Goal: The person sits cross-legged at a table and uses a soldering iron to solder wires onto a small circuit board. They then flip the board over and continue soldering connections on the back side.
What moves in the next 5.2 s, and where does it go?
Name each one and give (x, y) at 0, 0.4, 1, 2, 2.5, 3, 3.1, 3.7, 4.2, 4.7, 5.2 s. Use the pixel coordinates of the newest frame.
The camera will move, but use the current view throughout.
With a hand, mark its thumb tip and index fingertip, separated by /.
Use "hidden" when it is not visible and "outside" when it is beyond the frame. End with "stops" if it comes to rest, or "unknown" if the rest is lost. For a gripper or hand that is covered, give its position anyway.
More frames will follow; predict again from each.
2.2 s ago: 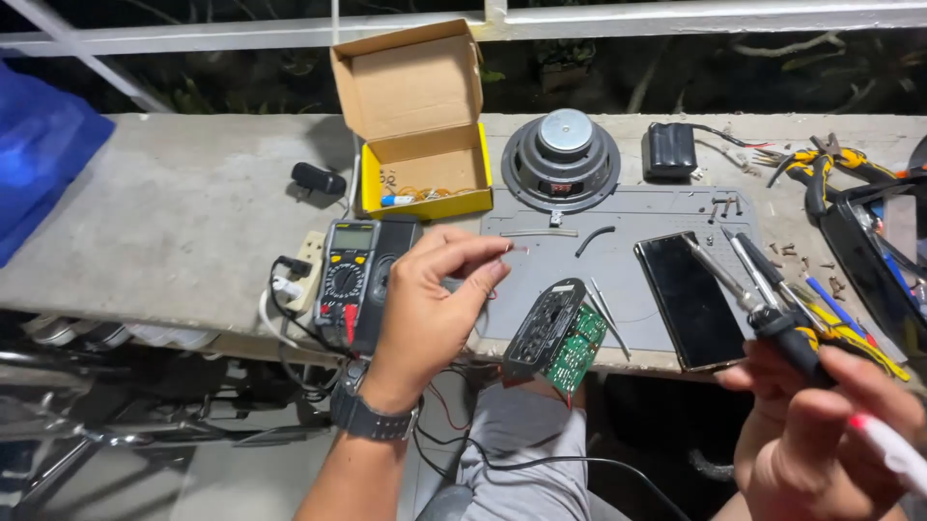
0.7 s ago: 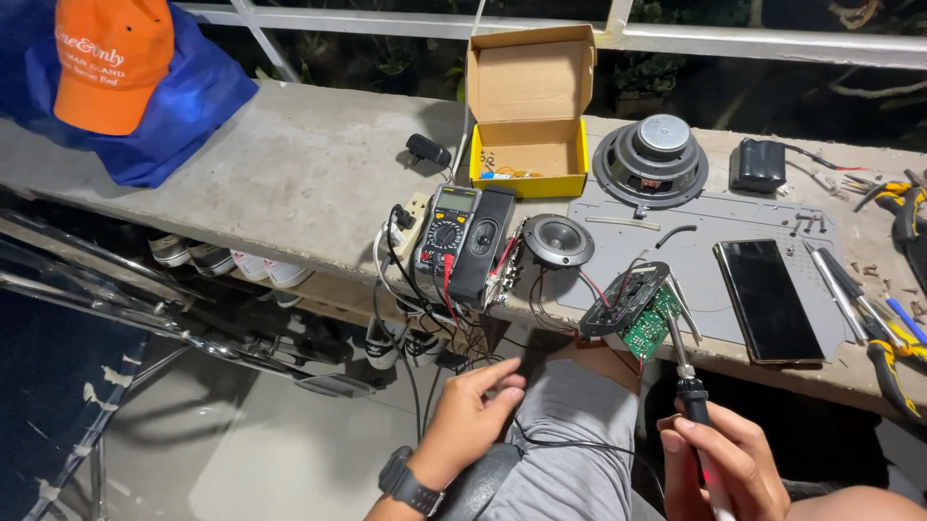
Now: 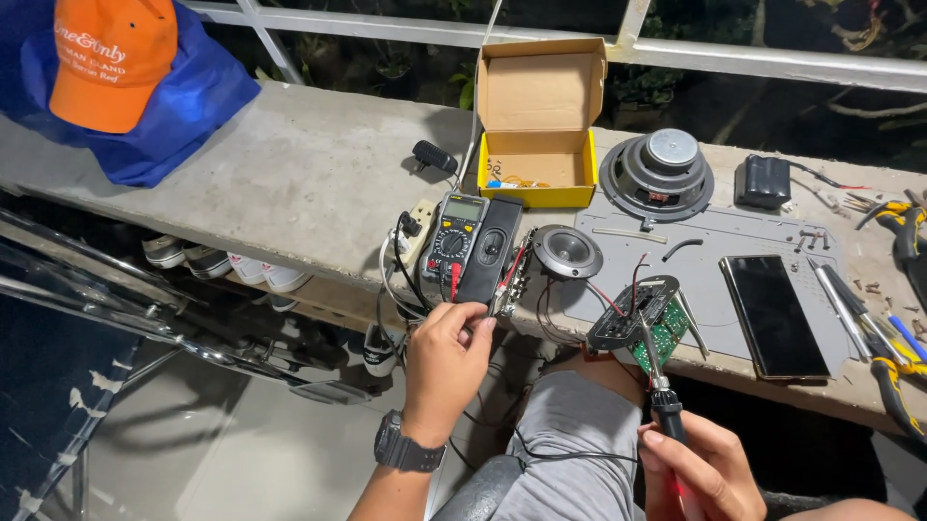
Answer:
soldering iron: (671, 423) (652, 417) (644, 412) (616, 420) (611, 424) (584, 391) (584, 388) (581, 376) (579, 382) (579, 381) (586, 382)
narrow green circuit board: (513, 278) (513, 278) (513, 278) (535, 293) (532, 286) (530, 293) stops
left hand: (488, 323)/(489, 314) (489, 302)/(488, 289) (481, 334)/(481, 330) (531, 319)/(512, 322) (508, 317)/(509, 321) (505, 331)/(505, 320) (507, 326)/(502, 317) stops
right hand: (651, 440)/(647, 429) (635, 441)/(629, 427) (623, 432)/(619, 423) (605, 449)/(598, 431) (598, 447)/(606, 412) (571, 398)/(575, 369) (570, 393)/(575, 363) (565, 379)/(567, 350) (563, 385)/(563, 358) (562, 383)/(562, 356) (571, 386)/(573, 358)

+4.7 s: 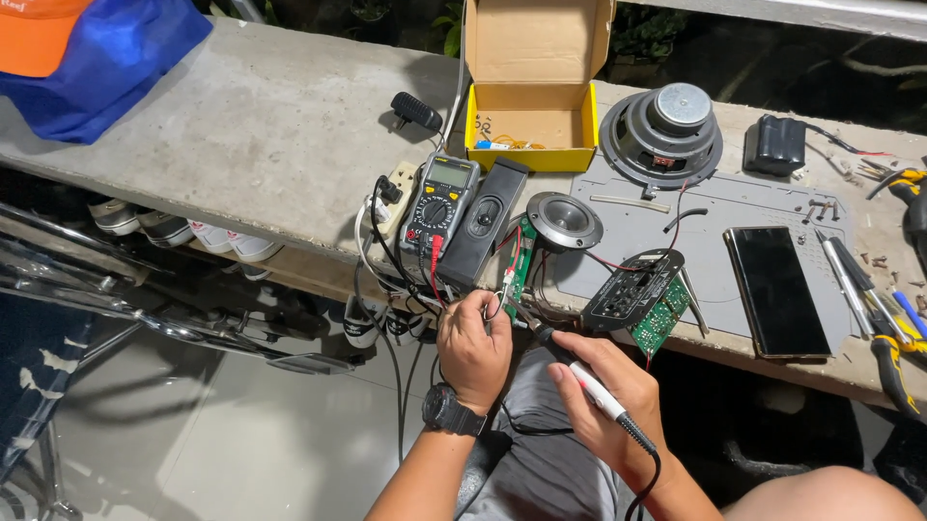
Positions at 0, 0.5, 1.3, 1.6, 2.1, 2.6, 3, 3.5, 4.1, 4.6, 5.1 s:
soldering iron: (572, 365) (581, 367) (577, 366) (637, 400) (830, 354) (744, 242) (723, 231) (720, 272) (753, 305) (770, 301) (789, 261)
black panel with green circuit board: (640, 298) (640, 298) (640, 298) (640, 298) (640, 298) (640, 298) (634, 307) (630, 306) (646, 310) (658, 313) (665, 312)
short white wire: (498, 304) (491, 302) (499, 302) (496, 286) (479, 251) (532, 206) (528, 205) (609, 212) (666, 261) (696, 257) (692, 256)
left hand: (493, 304)/(487, 298) (491, 305)/(482, 294) (491, 303)/(483, 295) (489, 304)/(486, 295) (518, 290)/(468, 279) (568, 246)/(569, 244) (571, 244)/(568, 241) (606, 225)/(617, 217) (675, 271)/(664, 259) (699, 266)/(691, 265) (696, 263)/(689, 263)
right hand: (554, 367)/(555, 338) (564, 371)/(567, 340) (561, 370)/(562, 343) (625, 402)/(627, 371) (807, 346)/(805, 326) (696, 233)/(724, 208) (666, 226)/(703, 197) (650, 270)/(691, 245) (683, 293)/(745, 289) (701, 284)/(755, 283) (702, 264)/(768, 243)

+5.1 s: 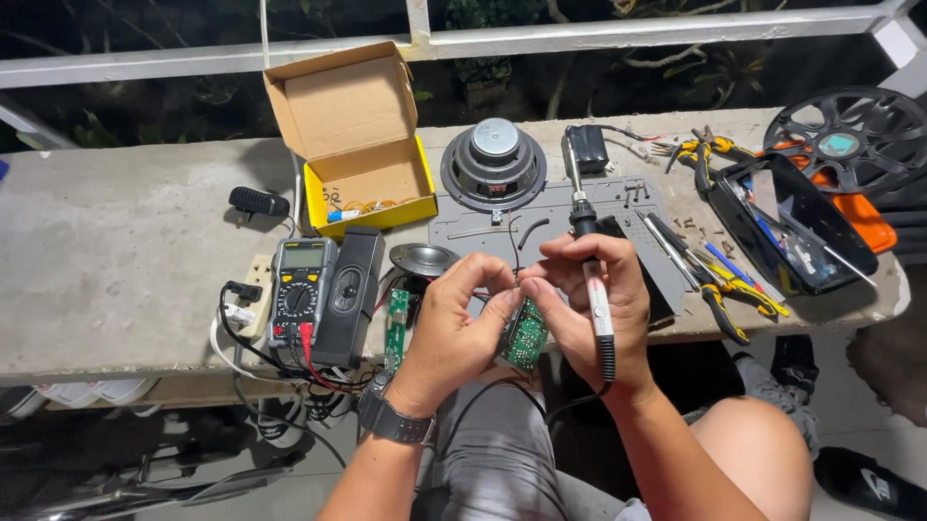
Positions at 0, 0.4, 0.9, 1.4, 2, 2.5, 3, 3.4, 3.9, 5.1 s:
soldering iron: (591, 263) (591, 264) (616, 254) (634, 276) (648, 283) (643, 292) (638, 294) (634, 293) (635, 294) (654, 280)
short white wire: (517, 282) (509, 278) (502, 246) (515, 233) (519, 236) stops
left hand: (520, 288)/(514, 290) (492, 260)/(485, 263) (502, 246)/(503, 246) (513, 241)/(517, 236) (515, 242)/(517, 240) stops
right hand: (530, 285)/(571, 253) (539, 273)/(570, 250) (574, 248)/(592, 232) (621, 277)/(632, 242) (629, 287)/(636, 256) (638, 290)/(626, 267) (632, 291)/(621, 271) (628, 291)/(617, 271) (625, 292)/(615, 271) (659, 284)/(631, 255)

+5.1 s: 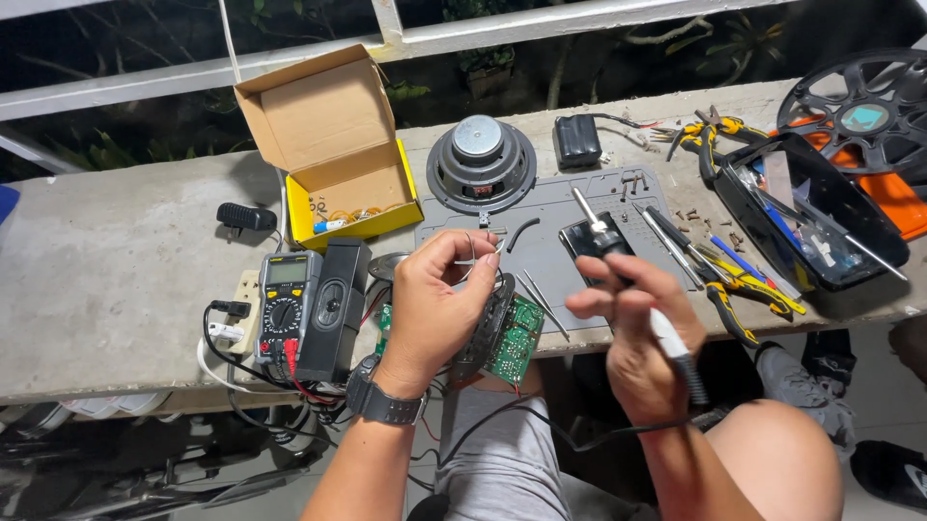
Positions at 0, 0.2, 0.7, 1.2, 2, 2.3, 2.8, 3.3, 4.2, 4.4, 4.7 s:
soldering iron: (637, 287) (577, 272) (552, 266) (555, 266) (561, 274) (558, 279) (559, 283) (560, 285) (557, 276) (555, 276) (549, 275)
black panel with green circuit board: (503, 331) (501, 333) (494, 344) (492, 345) (490, 344) (490, 345) stops
short white wire: (497, 247) (495, 255) (492, 282) (488, 287) (492, 296) (490, 296) (497, 297) (497, 306) hidden hidden hidden
left hand: (491, 256)/(493, 254) (489, 262)/(491, 260) (484, 284)/(484, 284) (479, 296)/(479, 299) (476, 288)/(482, 287) (469, 278)/(479, 290) (484, 288)/(486, 293) (487, 291)/(485, 287) (488, 284)/(489, 273) stops
right hand: (640, 293)/(614, 258) (523, 285)/(548, 245) (499, 291)/(527, 240) (502, 290)/(530, 242) (507, 295)/(534, 248) (508, 295)/(531, 257) (513, 295)/(532, 263) (516, 294)/(533, 262) (509, 290)/(532, 253) stops

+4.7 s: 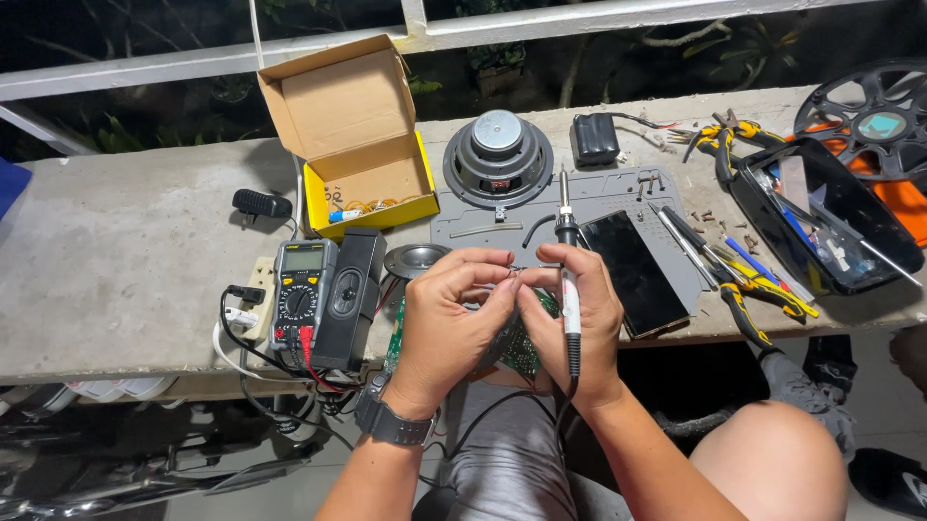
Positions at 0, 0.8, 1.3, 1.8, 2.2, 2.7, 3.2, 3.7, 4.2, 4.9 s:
soldering iron: (568, 271) (567, 271) (570, 268) (573, 268) (625, 288) (672, 387) (662, 377) (643, 371) (636, 369) (636, 366)
right hand: (521, 284)/(546, 247) (525, 286)/(546, 246) (524, 285)/(549, 245) (526, 282)/(551, 244) (619, 294)/(599, 261) (643, 377)/(665, 341) (636, 377)/(646, 334) (617, 369)/(623, 331) stops

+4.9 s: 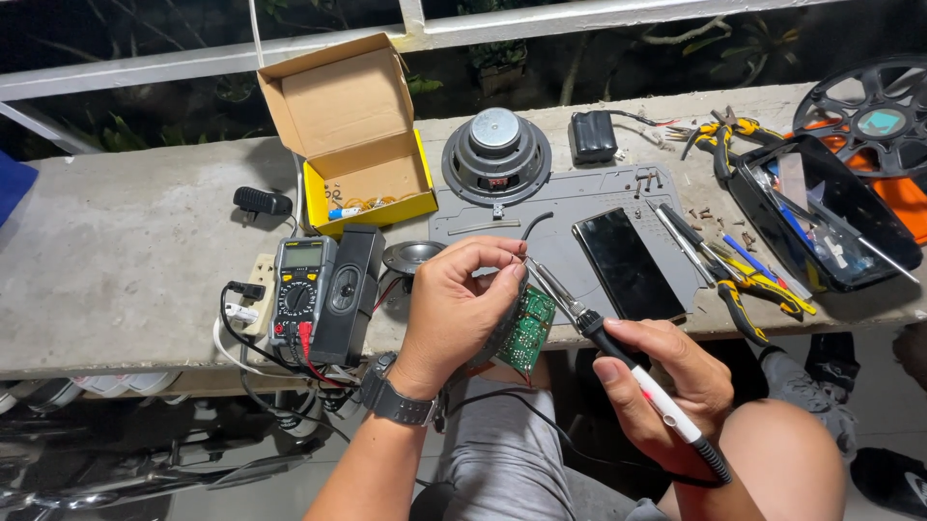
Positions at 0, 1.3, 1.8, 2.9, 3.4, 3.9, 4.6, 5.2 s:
soldering iron: (630, 362) (630, 362) (630, 362) (629, 312) (575, 275) stops
right hand: (605, 362)/(611, 325) (605, 361)/(611, 324) (605, 359)/(611, 324) (609, 309)/(596, 283) (528, 287)/(552, 244) (528, 280)/(552, 237) stops

